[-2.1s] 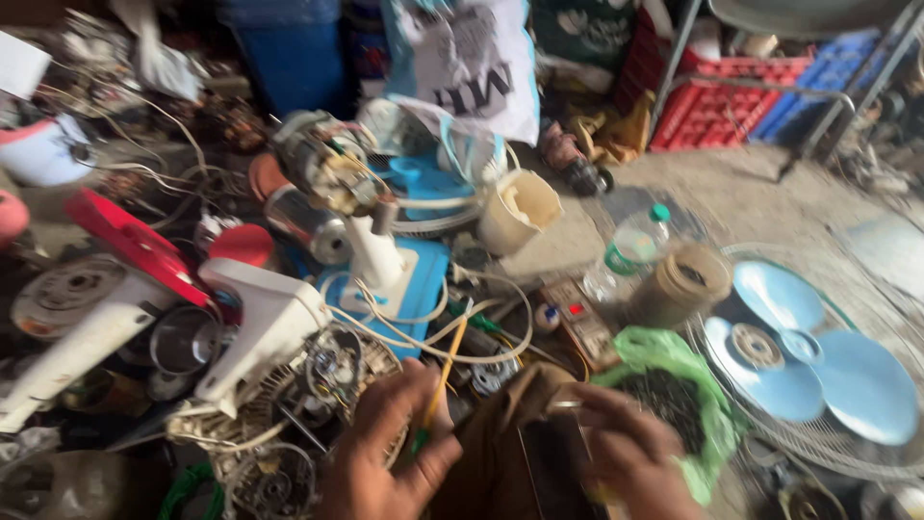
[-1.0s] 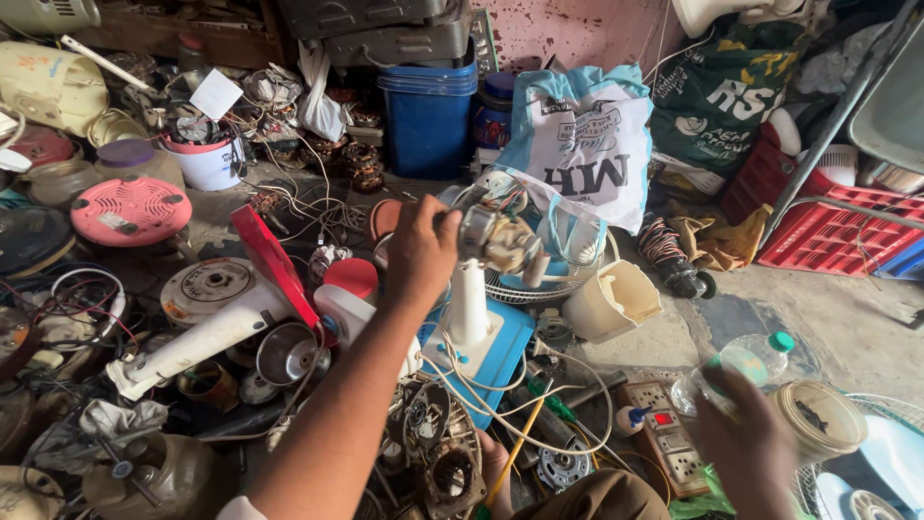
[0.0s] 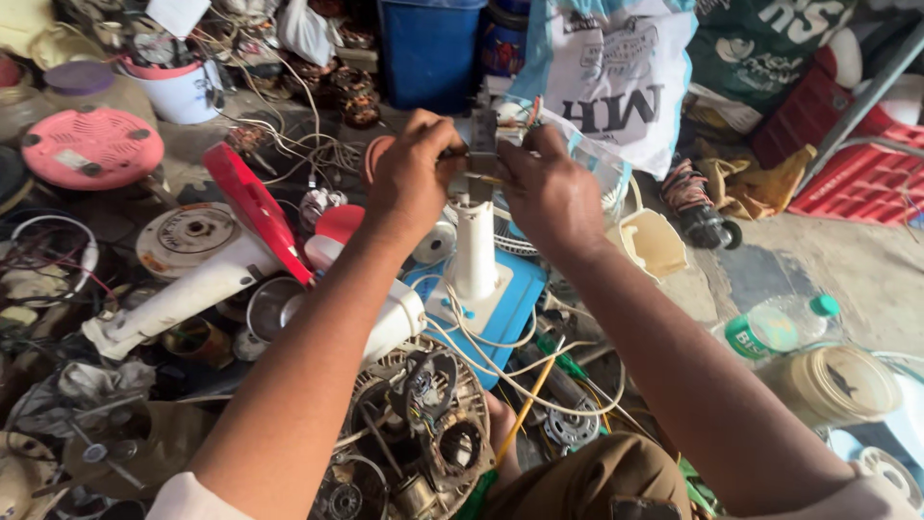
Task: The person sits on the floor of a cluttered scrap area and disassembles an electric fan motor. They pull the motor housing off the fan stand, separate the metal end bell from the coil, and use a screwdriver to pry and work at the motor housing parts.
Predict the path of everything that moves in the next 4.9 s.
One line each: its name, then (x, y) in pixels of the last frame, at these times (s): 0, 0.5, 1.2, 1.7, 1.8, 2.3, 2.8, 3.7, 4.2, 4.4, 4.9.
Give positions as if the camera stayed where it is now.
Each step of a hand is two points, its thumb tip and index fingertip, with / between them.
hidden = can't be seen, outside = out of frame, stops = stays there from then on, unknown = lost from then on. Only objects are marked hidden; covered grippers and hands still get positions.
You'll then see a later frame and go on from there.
small yellow screwdriver: (500, 181) (503, 171) (508, 170) (511, 175) (508, 175) (511, 174) (506, 171) (509, 167) (512, 166) (517, 168) (519, 173)

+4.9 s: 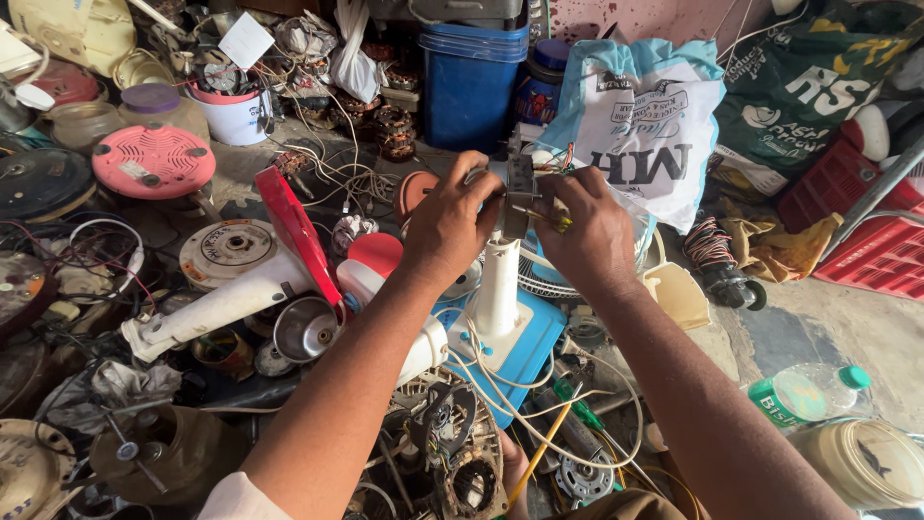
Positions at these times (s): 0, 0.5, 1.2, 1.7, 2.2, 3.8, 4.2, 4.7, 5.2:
small yellow screwdriver: (549, 218) (622, 248) (593, 426) (587, 468) (622, 483) hidden hidden hidden hidden
fan motor body with copper coil and shaft: (531, 185) (545, 199) (545, 199) (545, 199) (545, 199) (545, 199) (545, 199) (545, 206) (549, 208)
round metal motor end bell: (500, 182) (498, 195) (498, 195) (498, 195) (498, 195) (498, 195) (498, 195) (504, 194) (513, 197)
left hand: (502, 202)/(496, 184) (495, 259)/(487, 254) (539, 404)/(536, 397) (534, 426)/(533, 413) (551, 505)/(545, 483) (387, 425)/(388, 403) (473, 246)/(491, 138) (494, 253)/(509, 160) (503, 230)/(516, 167)
right hand: (543, 214)/(543, 187) (603, 237)/(605, 241) (579, 410)/(585, 393) (577, 453)/(576, 422) (588, 470)/(592, 499) (711, 499)/(755, 456) (620, 313)/(674, 220) (517, 235)/(524, 184) (529, 239)/(546, 188)

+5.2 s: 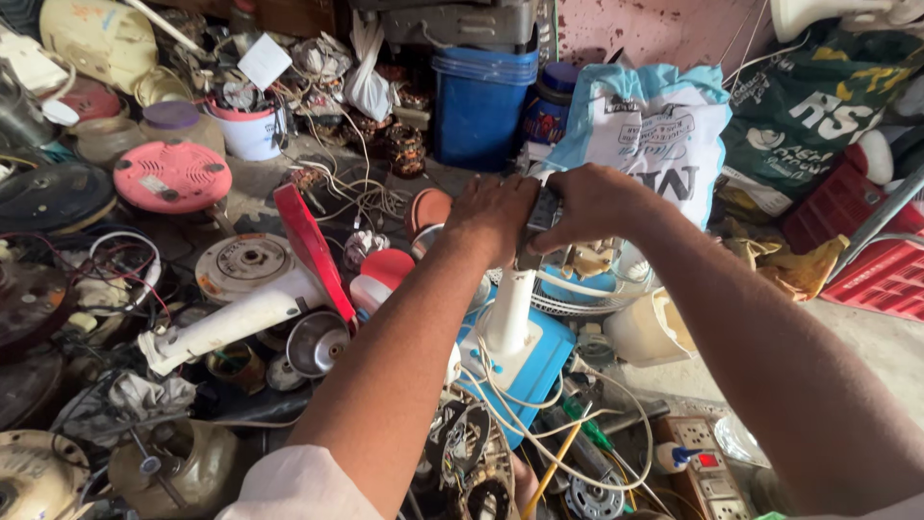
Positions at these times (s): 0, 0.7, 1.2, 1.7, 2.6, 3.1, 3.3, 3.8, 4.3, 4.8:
fan motor body with copper coil and shaft: (560, 228) (557, 228) (540, 223) (525, 218) (541, 229) (549, 235) (552, 235) (541, 237) (581, 274) (596, 337)
left hand: (514, 248)/(528, 187) (493, 240)/(515, 166) unknown
right hand: (540, 258)/(556, 208) (657, 344)/(681, 284) outside outside (523, 298)/(524, 279) (535, 285)/(533, 283) (545, 270)/(579, 178) (525, 270)/(550, 224) (572, 289)/(596, 255) (600, 378)/(597, 314)

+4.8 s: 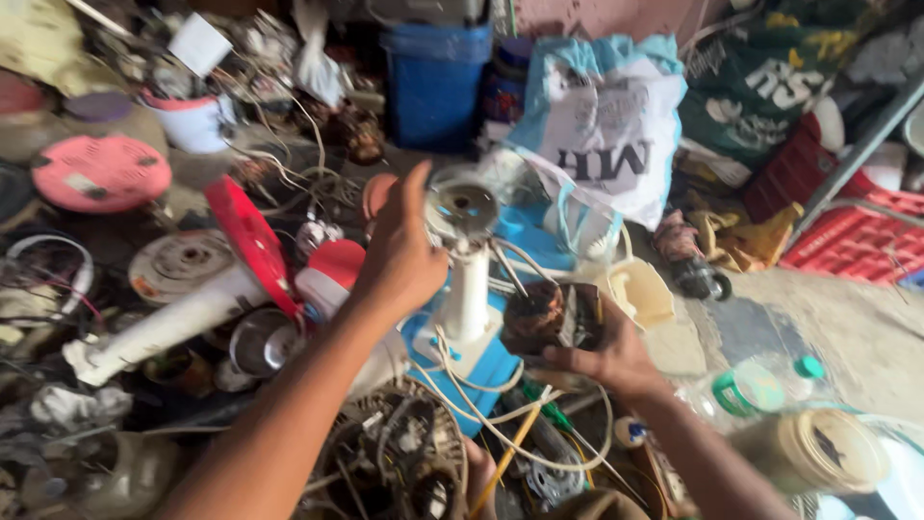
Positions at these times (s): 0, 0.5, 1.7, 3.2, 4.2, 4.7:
small yellow screwdriver: hidden (582, 366) (560, 372) (613, 389) (617, 331) hidden
fan motor body with copper coil and shaft: (552, 319) (519, 347) (494, 384) (523, 382) (524, 376) (542, 373)
left hand: (440, 244)/(423, 160) (483, 395)/(427, 335) (437, 370)/(484, 354) (471, 366)/(510, 358) (471, 363)/(507, 357) (484, 368)/(522, 358)
right hand: (551, 361)/(553, 296) (532, 405)/(538, 314) (512, 366)/(499, 345) (557, 372)/(553, 358) (535, 342)/(575, 332) (542, 433)/(573, 341)

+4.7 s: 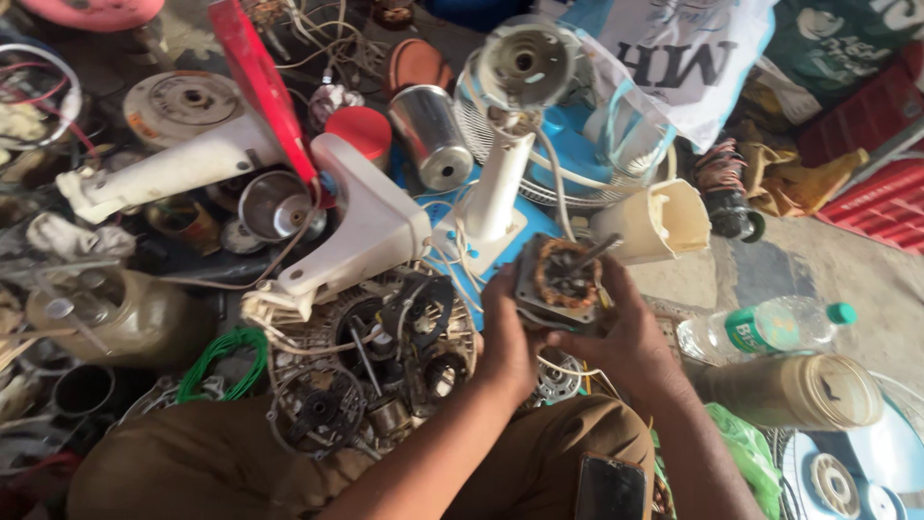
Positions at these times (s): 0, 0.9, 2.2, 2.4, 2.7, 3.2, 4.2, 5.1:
small yellow screwdriver: hidden hidden hidden hidden hidden (580, 133) (527, 196) (527, 178)
fan motor body with copper coil and shaft: (563, 282) (510, 247) (479, 269) (479, 270) (470, 269) stops
left hand: (502, 269)/(541, 264) (522, 353)/(517, 323) (456, 272)/(469, 265) (466, 269)/(457, 272) (467, 242)/(452, 248) (531, 30)/outside (523, 50)/(514, 44) (523, 47)/(515, 44)
right hand: (551, 338)/(597, 256) (503, 286)/(526, 226) (488, 303)/(486, 242) (485, 300)/(485, 243) (498, 279)/(505, 229) (546, 141)/(565, 120) (520, 200)/(522, 184) (531, 169)/(535, 173)

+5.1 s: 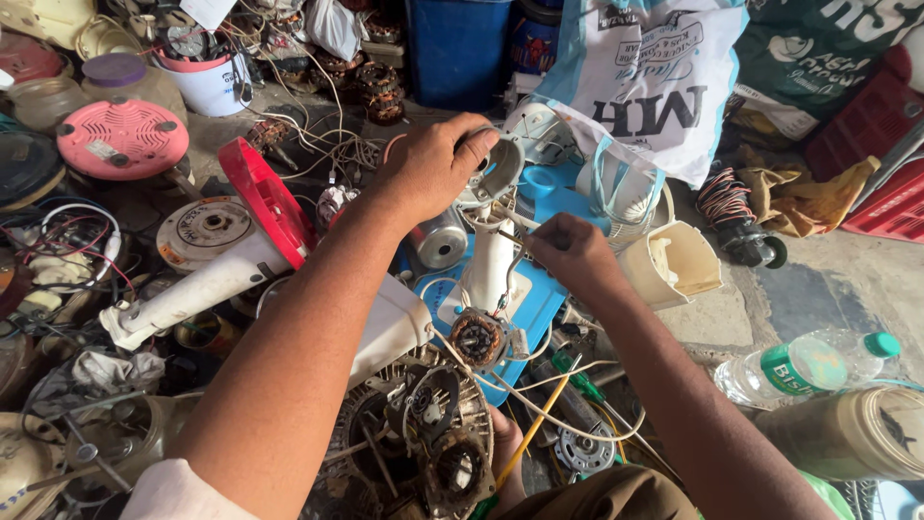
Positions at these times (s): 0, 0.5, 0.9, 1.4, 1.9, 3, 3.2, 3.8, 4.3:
small yellow screwdriver: (525, 243) (526, 244) (534, 246) (538, 250) (523, 246) (569, 216) (574, 231) (529, 251) (621, 289)
round metal motor end bell: (492, 165) (500, 169) (494, 168) (495, 168) (495, 166) (481, 141) (461, 134) (456, 195) (640, 239)
left hand: (493, 134)/(488, 129) (505, 139)/(499, 132) (497, 138)/(492, 129) (499, 138)/(490, 129) (500, 138)/(493, 132) (474, 101)/(469, 101) (441, 91)/(445, 92) (434, 147)/(447, 154) (408, 262)/(387, 278)
right hand: (526, 234)/(532, 235) (523, 257)/(547, 256) (527, 254)/(542, 247) (530, 246)/(540, 239) (529, 247)/(537, 241) (546, 232)/(550, 230) (537, 238)/(539, 229) (493, 267)/(486, 255) (615, 273)/(588, 269)

